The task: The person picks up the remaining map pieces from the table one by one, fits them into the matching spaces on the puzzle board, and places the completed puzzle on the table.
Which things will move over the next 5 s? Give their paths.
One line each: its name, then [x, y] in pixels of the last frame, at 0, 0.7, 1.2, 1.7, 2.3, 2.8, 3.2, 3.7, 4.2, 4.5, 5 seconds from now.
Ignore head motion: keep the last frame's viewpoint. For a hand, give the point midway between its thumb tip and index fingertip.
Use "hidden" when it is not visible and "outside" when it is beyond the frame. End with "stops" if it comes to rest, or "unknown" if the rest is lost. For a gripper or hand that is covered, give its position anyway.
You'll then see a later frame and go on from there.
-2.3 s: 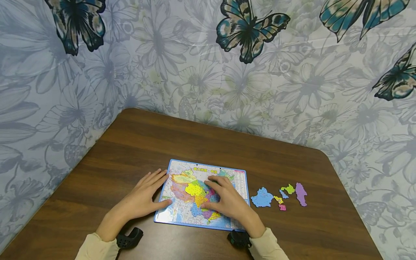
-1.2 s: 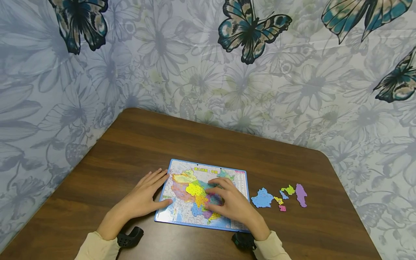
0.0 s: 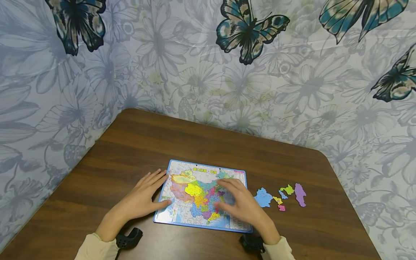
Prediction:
large blue map puzzle piece: [263, 198] [263, 198] [263, 198] [263, 198] [263, 198] [262, 199] [262, 199] [262, 198] [262, 197] [259, 195] [249, 188]
right hand: [215, 195] [233, 192] [244, 191] [251, 193] [257, 197] [259, 198] [259, 198] [258, 199] [258, 196] [256, 194] [247, 187]

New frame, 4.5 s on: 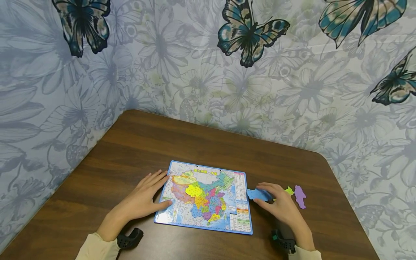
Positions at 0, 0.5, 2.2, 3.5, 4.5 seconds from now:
large blue map puzzle piece: [259, 195] [249, 188] [204, 180] [189, 182] [181, 180]
right hand: [256, 195] [247, 188] [201, 180] [186, 183] [178, 181]

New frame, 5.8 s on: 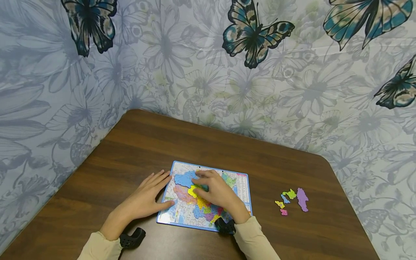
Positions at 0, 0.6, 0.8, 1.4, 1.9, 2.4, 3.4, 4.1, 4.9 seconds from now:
right hand: [192, 187] [191, 190] [190, 191] [190, 192] [191, 189] [200, 185] [225, 187] [233, 186] [234, 183]

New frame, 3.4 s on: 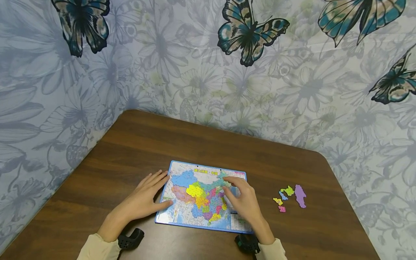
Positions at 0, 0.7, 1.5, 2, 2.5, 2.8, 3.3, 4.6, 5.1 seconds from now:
right hand: [223, 186] [231, 184] [232, 181] [232, 182] [233, 182] [234, 182] [237, 181] [274, 181] [290, 185]

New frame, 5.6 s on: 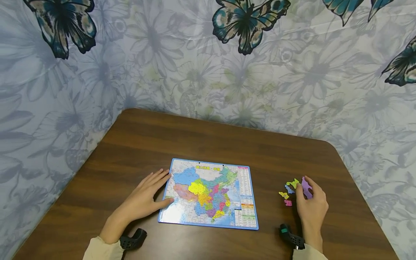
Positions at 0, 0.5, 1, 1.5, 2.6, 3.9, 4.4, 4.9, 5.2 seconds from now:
long purple map puzzle piece: [307, 188] [307, 188] [307, 188] [306, 188] [305, 187] [300, 179] [296, 175] [289, 173] [288, 172]
right hand: [305, 183] [307, 184] [310, 188] [310, 190] [310, 190] [303, 184] [299, 181] [293, 179] [290, 178]

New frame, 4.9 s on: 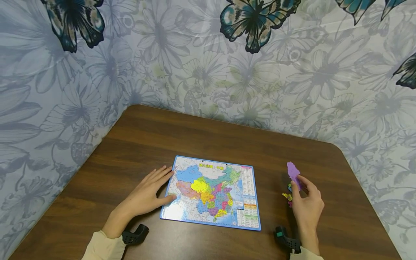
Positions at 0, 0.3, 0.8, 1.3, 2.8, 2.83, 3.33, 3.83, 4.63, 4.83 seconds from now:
long purple map puzzle piece: [294, 175] [292, 173] [284, 171] [273, 169] [246, 168] [245, 168] [235, 169] [227, 169] [213, 173] [209, 176]
right hand: [297, 181] [295, 180] [287, 178] [276, 176] [249, 175] [248, 175] [239, 176] [231, 176] [216, 180] [212, 182]

